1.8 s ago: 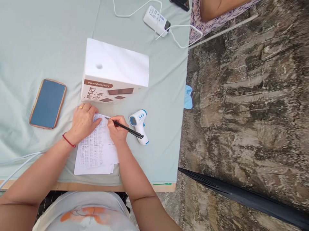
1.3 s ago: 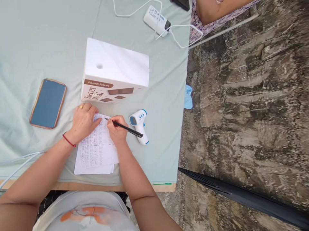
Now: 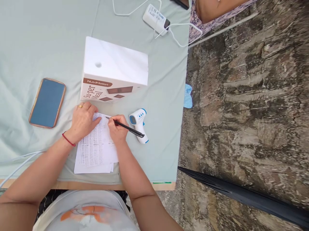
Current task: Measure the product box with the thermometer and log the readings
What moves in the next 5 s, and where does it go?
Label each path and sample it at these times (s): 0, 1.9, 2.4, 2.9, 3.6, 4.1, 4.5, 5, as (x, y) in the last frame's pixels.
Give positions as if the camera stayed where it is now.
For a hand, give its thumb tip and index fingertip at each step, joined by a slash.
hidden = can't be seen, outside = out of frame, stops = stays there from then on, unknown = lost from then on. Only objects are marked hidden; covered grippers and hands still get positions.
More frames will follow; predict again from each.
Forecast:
white Super Meal product box: (114, 73) hidden (116, 77) (111, 76) (112, 76) (107, 71) (110, 73) (115, 77)
white and blue infrared thermometer: (139, 123) (136, 119) (116, 115) (112, 117) (114, 118) (136, 123) (132, 116) (131, 120)
black pen: (127, 127) (103, 146) (103, 146) (103, 146) (103, 146) (103, 146) (103, 146) (105, 142)
right hand: (110, 119)/(110, 121) (130, 123)/(136, 118) (111, 121)/(112, 120) (109, 121)/(106, 119) (109, 120)/(108, 119) (124, 126)/(123, 121) (125, 120)/(131, 115) (111, 136)/(110, 138)

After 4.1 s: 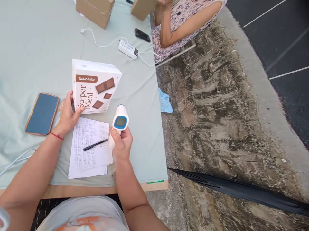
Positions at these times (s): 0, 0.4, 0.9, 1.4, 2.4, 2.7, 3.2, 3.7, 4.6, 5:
white Super Meal product box: (95, 87) (97, 88) (102, 91) stops
black pen: (96, 144) (96, 144) (96, 142) (112, 133) (109, 131) (111, 131) (112, 131) (112, 131) (113, 131) (108, 138)
left hand: (86, 108)/(75, 91) (86, 109)/(77, 92) (85, 113)/(78, 119) (92, 125)/(92, 122) (93, 127)/(93, 123) (93, 127)/(93, 123) (92, 126)/(93, 123) (92, 126)/(93, 123) (92, 126)/(93, 123) (89, 120)/(88, 122)
right hand: (112, 129)/(112, 126) (115, 126)/(120, 121) (103, 142)/(103, 143) (106, 127)/(107, 127) (99, 126)/(101, 129) (100, 126)/(102, 128) (101, 126)/(102, 128) (102, 126)/(103, 128) (103, 126)/(103, 128) (106, 127)/(103, 125)

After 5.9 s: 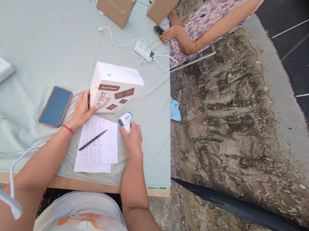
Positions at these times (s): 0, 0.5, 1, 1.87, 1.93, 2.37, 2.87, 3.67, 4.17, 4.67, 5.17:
white Super Meal product box: (114, 88) (110, 87) (111, 88) (107, 84) (107, 84) (109, 85) (114, 91) (117, 89) stops
white and blue infrared thermometer: (126, 122) (114, 118) (114, 118) (129, 120) (131, 121) (126, 119) (124, 119) (125, 125) stops
black pen: (93, 140) (93, 140) (93, 140) (93, 140) (93, 140) (93, 140) (93, 140) (127, 133) (121, 131) stops
left hand: (100, 106)/(92, 90) (96, 99)/(93, 94) (97, 100)/(94, 94) (100, 104)/(90, 89) (99, 104)/(89, 89) (99, 106)/(91, 87) (100, 107)/(92, 91) (100, 122)/(89, 93) stops
right hand: (121, 127)/(128, 122) (107, 125)/(105, 122) (108, 122)/(106, 120) (120, 124)/(121, 126) (122, 125)/(123, 126) (120, 125)/(124, 121) (116, 127)/(118, 122) (109, 124)/(109, 125) (106, 124)/(105, 125) stops

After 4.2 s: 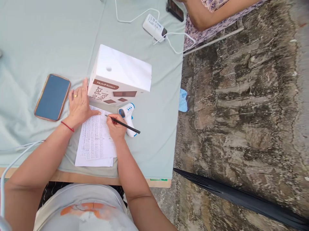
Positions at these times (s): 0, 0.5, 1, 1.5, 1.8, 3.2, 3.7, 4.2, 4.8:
white Super Meal product box: (120, 77) (120, 77) (120, 77) (120, 77) (120, 77) (119, 78) (113, 70) (117, 75) (118, 76)
white and blue infrared thermometer: (128, 117) (128, 117) (128, 117) (128, 117) (128, 117) (128, 117) (127, 114) (119, 110) (117, 110)
black pen: (124, 124) (123, 125) (123, 124) (124, 124) (124, 124) (93, 138) (88, 133) stops
left hand: (102, 115)/(90, 83) (102, 115)/(89, 82) (100, 115)/(90, 82) (101, 115)/(89, 82) (100, 115)/(89, 81) (101, 98)/(88, 71) (96, 89)/(90, 79) (100, 94)/(97, 83) (99, 95)/(97, 83)
right hand: (108, 117)/(107, 117) (108, 117)/(107, 118) (109, 117)/(107, 118) (110, 117)/(108, 119) (110, 117)/(108, 118) (106, 128)/(100, 127) (121, 118)/(127, 115) (114, 115)/(108, 118) (112, 115)/(108, 117)

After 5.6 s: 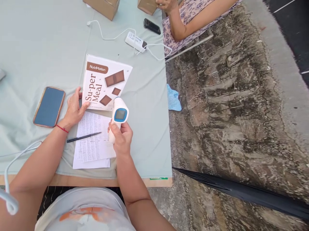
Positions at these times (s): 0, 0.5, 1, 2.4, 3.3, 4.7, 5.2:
black pen: (84, 137) (84, 137) (84, 137) (116, 128) (117, 128) (111, 135) (84, 136)
left hand: (91, 103)/(83, 86) (89, 104)/(80, 85) (97, 115)/(79, 88) (98, 123)/(82, 89) (98, 122)/(83, 89) (95, 111)/(82, 87) (87, 101)/(77, 84)
right hand: (112, 123)/(110, 124) (120, 121)/(126, 115) (97, 134)/(95, 136) (103, 123)/(103, 125) (104, 122)/(104, 125) (108, 124)/(103, 123) (101, 128)/(99, 124)

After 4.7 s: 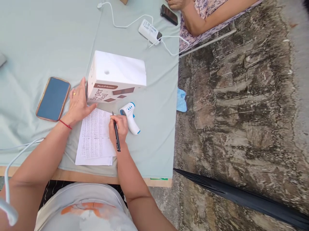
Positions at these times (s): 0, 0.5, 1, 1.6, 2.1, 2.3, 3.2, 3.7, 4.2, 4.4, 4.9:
white Super Meal product box: (116, 78) (110, 71) (109, 73) (111, 76) (111, 77) (111, 76) (110, 74) (115, 79) stops
white and blue infrared thermometer: (129, 116) (129, 116) (134, 109) (113, 110) (111, 112) (116, 112) (129, 114) (131, 117) stops
black pen: (116, 132) (87, 131) (87, 132) (87, 132) (87, 132) (87, 132) (87, 132) (106, 120) (122, 124) stops
left hand: (99, 106)/(87, 78) (93, 95)/(82, 75) (90, 90)/(86, 79) (92, 92)/(90, 82) (93, 93)/(90, 82) (93, 92)/(90, 81) (92, 97)/(87, 77) (100, 108)/(86, 85) (99, 116)/(84, 84) stops
right hand: (112, 120)/(108, 119) (104, 125)/(103, 120) (125, 115)/(124, 116) (109, 114)/(105, 115) (107, 116)/(104, 115) (109, 119)/(110, 114) (123, 120)/(125, 113) (108, 124)/(107, 126) (107, 117)/(107, 119) stops

